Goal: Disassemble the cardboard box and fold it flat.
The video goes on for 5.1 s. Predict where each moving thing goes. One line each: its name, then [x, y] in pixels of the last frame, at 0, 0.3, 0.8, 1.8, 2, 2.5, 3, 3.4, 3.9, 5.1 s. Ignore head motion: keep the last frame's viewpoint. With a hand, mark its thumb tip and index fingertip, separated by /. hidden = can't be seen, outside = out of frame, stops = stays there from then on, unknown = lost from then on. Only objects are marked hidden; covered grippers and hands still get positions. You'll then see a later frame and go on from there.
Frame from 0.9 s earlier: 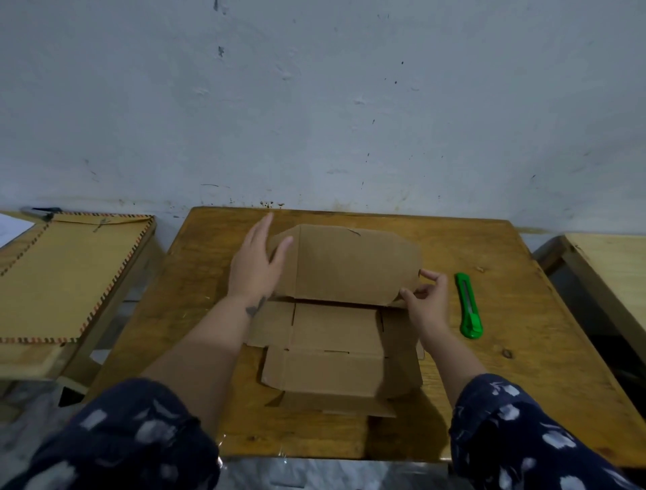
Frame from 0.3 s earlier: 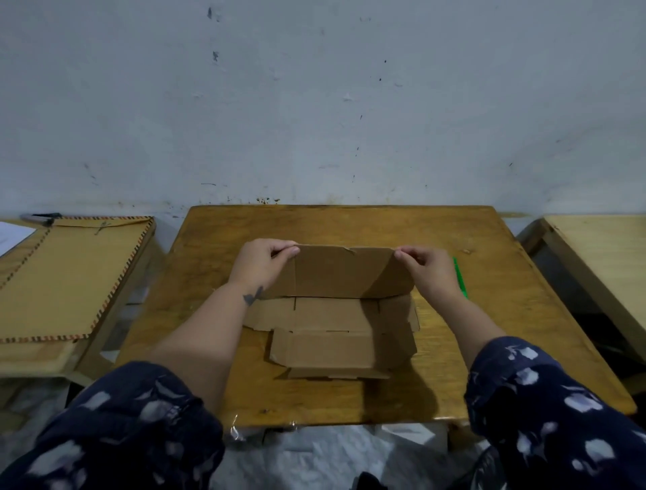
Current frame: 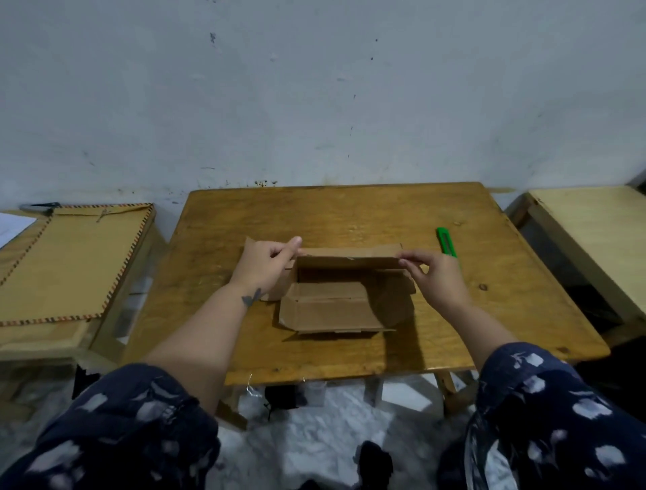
brown cardboard box: [335, 286] [332, 285] [329, 291] [326, 254] [328, 247] [318, 249] [318, 246] [329, 245] [331, 245] [343, 240]
left hand: [299, 238]/[302, 265] [310, 274]/[310, 264] [307, 285]/[305, 276] [313, 266]/[306, 245] [316, 259]/[309, 239] [315, 259]/[310, 239] [302, 260]/[279, 233] [264, 254]/[233, 238] [265, 248]/[249, 239] [317, 230]/[307, 219]
right hand: [402, 261]/[396, 254] [404, 311]/[395, 299] [394, 337]/[392, 306] [398, 255]/[409, 240] [395, 246]/[404, 226] [350, 259]/[349, 240] [349, 260]/[351, 234] [392, 244]/[402, 219] [338, 261]/[342, 243] [343, 265]/[343, 244]

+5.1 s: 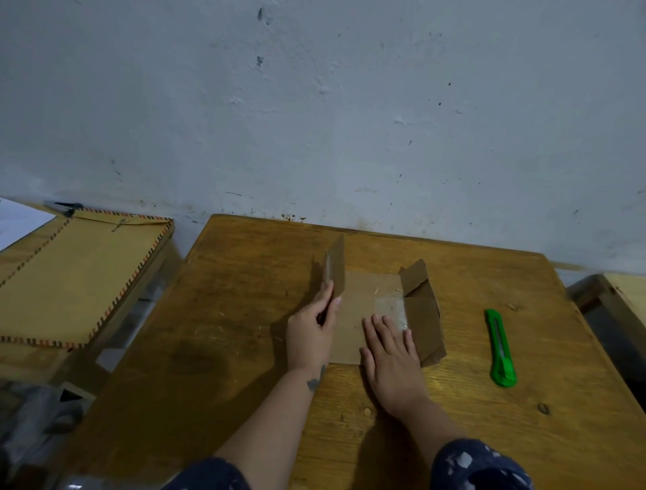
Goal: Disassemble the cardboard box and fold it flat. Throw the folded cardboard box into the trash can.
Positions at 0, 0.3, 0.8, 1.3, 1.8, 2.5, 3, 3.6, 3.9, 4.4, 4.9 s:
brown cardboard box: [370, 314] [378, 311] [378, 317] [372, 315] [366, 315] [367, 316] [371, 306] [546, 388] outside outside outside
left hand: [340, 299]/[332, 280] [361, 309]/[359, 292] [376, 331]/[363, 298] [373, 330]/[364, 297] [371, 328]/[362, 305] [370, 329]/[360, 306] [359, 317]/[357, 292] [518, 356]/[500, 303] outside outside outside
right hand: [365, 347]/[369, 314] [365, 347]/[369, 316] [421, 316]/[419, 290] [386, 288]/[390, 272] [377, 305]/[376, 279] [387, 295]/[405, 275] [378, 283]/[391, 260] [582, 376]/[622, 329] outside outside outside

